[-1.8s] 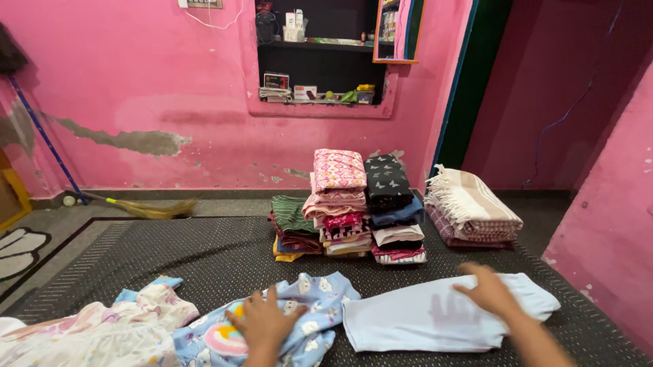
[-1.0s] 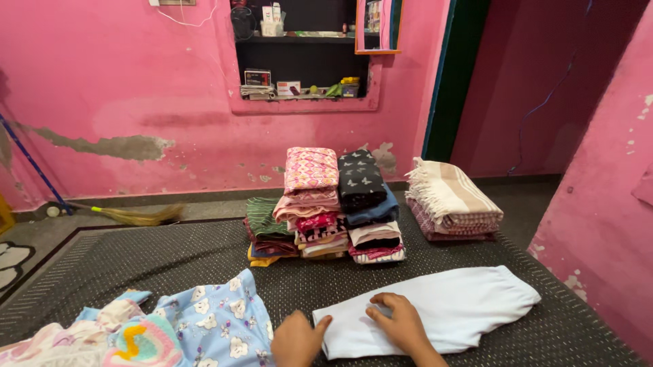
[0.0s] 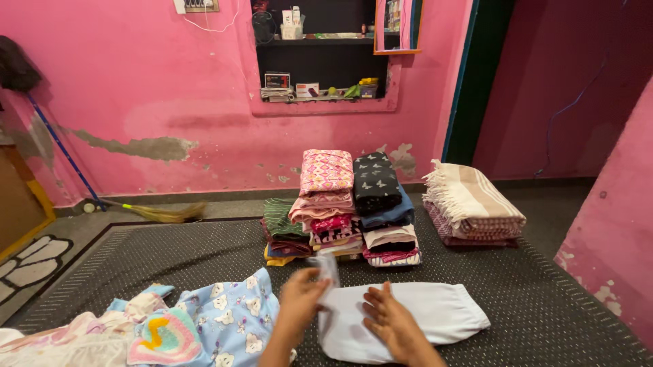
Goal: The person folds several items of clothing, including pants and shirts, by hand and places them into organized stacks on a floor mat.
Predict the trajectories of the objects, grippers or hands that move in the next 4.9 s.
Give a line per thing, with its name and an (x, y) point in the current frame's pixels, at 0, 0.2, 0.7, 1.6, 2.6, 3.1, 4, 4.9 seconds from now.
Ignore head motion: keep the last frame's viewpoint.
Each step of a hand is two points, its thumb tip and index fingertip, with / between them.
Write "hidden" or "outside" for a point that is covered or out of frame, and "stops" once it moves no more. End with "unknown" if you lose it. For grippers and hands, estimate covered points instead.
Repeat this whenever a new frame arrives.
pale blue pants: (403, 318) (411, 319) (413, 320) (376, 321) (350, 276) (374, 144) (379, 170) (361, 176)
left hand: (327, 282)/(321, 272) (363, 299)/(358, 287) (401, 316)/(387, 290) (333, 293)/(326, 304) (331, 273)/(336, 275) (318, 281)/(333, 282) (319, 284)/(334, 285) (319, 293)/(325, 289)
right hand: (386, 286)/(367, 294) (406, 288)/(384, 298) (457, 302)/(477, 298) (344, 311)/(360, 297) (366, 257)/(363, 259) (388, 120)/(385, 130) (403, 157)/(414, 154) (334, 310)/(339, 294)

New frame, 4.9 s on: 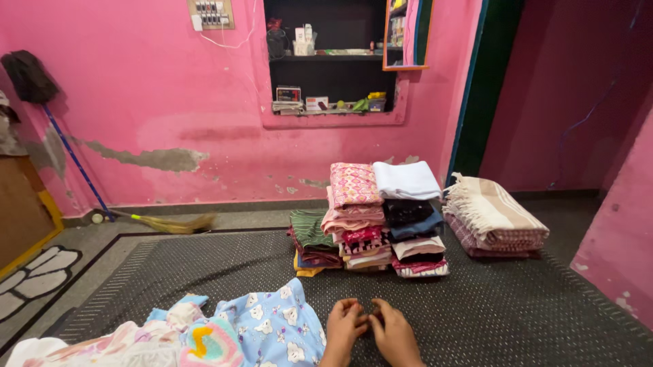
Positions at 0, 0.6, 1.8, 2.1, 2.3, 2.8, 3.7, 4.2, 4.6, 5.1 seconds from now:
white patterned pants: (133, 358) (133, 358) (241, 260) (316, 258) (337, 250) (369, 236) (414, 282) (428, 305) (410, 287) (446, 257)
blue cloud-print shirt: (253, 329) (298, 307) (311, 360) stops
left hand: (352, 301)/(356, 297) (268, 308)/(266, 302) (190, 167)/(201, 146) (276, 132)/(288, 126) (283, 145)/(290, 135) (314, 131)/(297, 109) (391, 138)/(386, 114) (377, 191)/(378, 167) (399, 185)/(396, 168) (418, 282)/(419, 264)
right hand: (371, 319)/(374, 302) (396, 264)/(391, 261) (286, 256)/(286, 234) (329, 204)/(324, 177) (354, 193)/(360, 148) (430, 132)/(428, 108) (406, 126)/(403, 114) (402, 149)/(396, 134) (398, 164)/(395, 162) (416, 124)/(411, 108)

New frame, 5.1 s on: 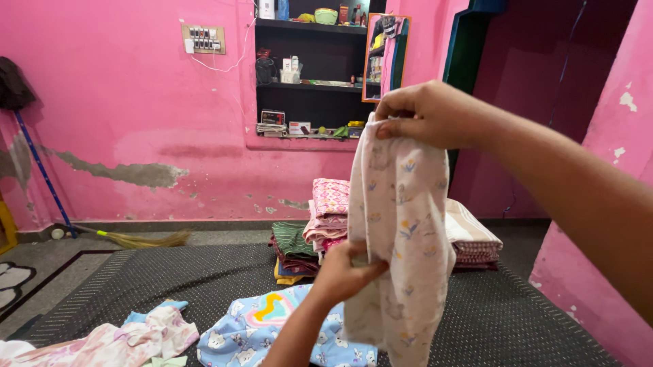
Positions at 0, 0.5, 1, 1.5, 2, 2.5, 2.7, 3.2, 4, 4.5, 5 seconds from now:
white patterned pants: (401, 234) (434, 215) (449, 278) (434, 327) (442, 320) (467, 323) (465, 321) (475, 319) (413, 326) (431, 326) (427, 329)
left hand: (383, 267)/(384, 253) (378, 308)/(376, 303) (346, 277)/(335, 270) (357, 328)/(335, 305) (391, 299)/(379, 279) (433, 328)/(430, 313) (438, 321)/(423, 305) (441, 315)/(423, 301) (383, 314)/(369, 281) (448, 336)/(434, 312) (416, 314)/(399, 311)
right hand: (380, 135)/(377, 125) (446, 96)/(451, 83) (528, 218)/(539, 208) (432, 316)/(436, 302) (440, 300)/(443, 296) (453, 303)/(457, 295) (447, 313)/(459, 281) (461, 283)/(456, 278) (409, 296)/(382, 309) (441, 320)/(440, 311) (441, 322)/(445, 316)

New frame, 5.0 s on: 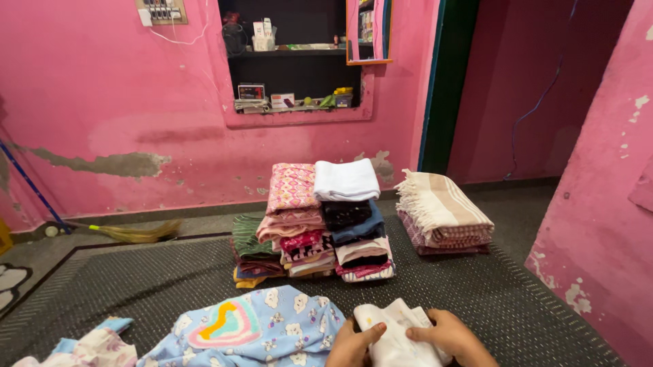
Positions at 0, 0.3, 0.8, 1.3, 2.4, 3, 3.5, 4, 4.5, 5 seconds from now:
white patterned pants: (400, 336) (382, 318) (378, 239) (337, 181) (333, 169) stops
blue cloud-print shirt: (250, 329) (250, 329) (250, 329) (250, 329) (250, 329) (248, 320) (260, 324) (359, 336) (351, 332) (336, 307)
left hand: (381, 327)/(366, 319) (372, 322)/(375, 305) (289, 298)/(307, 296) (294, 290)/(320, 286) (297, 293)/(319, 293) (291, 303)/(305, 300) (277, 342)/(278, 335) outside/(218, 353) (262, 350)/(253, 329) (217, 308)/(220, 303)
right hand: (411, 334)/(420, 324) (401, 321)/(400, 299) (372, 212)/(387, 194) (356, 173)/(358, 175) (352, 167)/(373, 155) (320, 353)/(321, 329) (376, 291)/(371, 289) (405, 314)/(418, 318) (410, 310)/(426, 301) (445, 294)/(455, 282)

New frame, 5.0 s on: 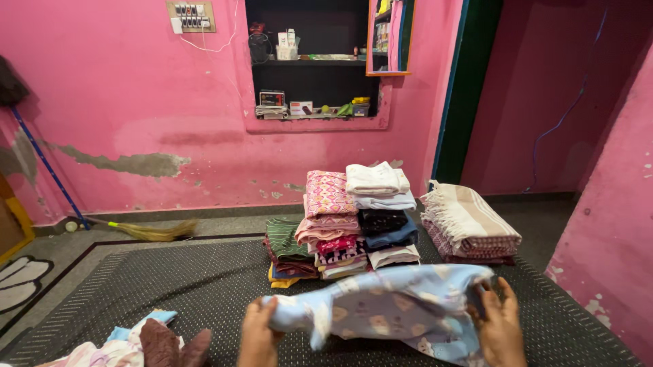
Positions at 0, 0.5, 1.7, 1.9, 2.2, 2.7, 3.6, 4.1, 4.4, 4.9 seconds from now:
blue cloud-print shirt: (383, 306) (373, 326) (362, 293) (372, 298) (366, 320) (365, 350) (367, 347) (369, 326) (369, 334) (368, 333)
left hand: (270, 303)/(271, 299) (268, 331)/(269, 310) (113, 187)/(114, 155) (210, 196)/(216, 178) (280, 253)/(287, 249) (247, 333)/(260, 331) (280, 316)/(266, 310) (276, 277)/(268, 275) (297, 343)/(291, 327) (287, 357)/(284, 343)
right hand: (488, 295)/(495, 285) (415, 322)/(421, 311) (634, 179)/(604, 175) (542, 205)/(528, 209) (441, 267)/(439, 267) (480, 331)/(470, 322) (450, 311)/(465, 299) (442, 294)/(448, 283) (414, 322)/(413, 309) (441, 317)/(432, 307)

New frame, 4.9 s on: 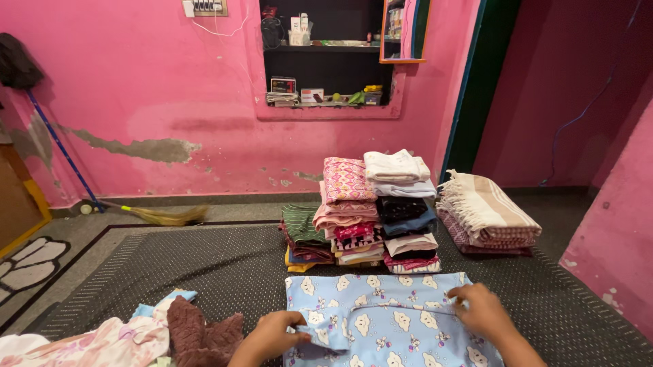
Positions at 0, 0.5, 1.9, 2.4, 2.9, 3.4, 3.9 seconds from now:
blue cloud-print shirt: (386, 321) (387, 322) (386, 320) (376, 307) (377, 304) (386, 304) (381, 308)
left hand: (307, 341)/(303, 328) (308, 343)/(299, 340) (307, 356)/(306, 350) (298, 281)/(291, 288) (298, 286)/(287, 273) (345, 310)/(339, 290) (351, 312)/(338, 295)
right hand: (460, 307)/(451, 298) (473, 308)/(462, 308) (481, 344)/(479, 335) (451, 291)/(456, 284) (453, 280)/(460, 270) (375, 306)/(382, 287) (454, 298)/(479, 297)

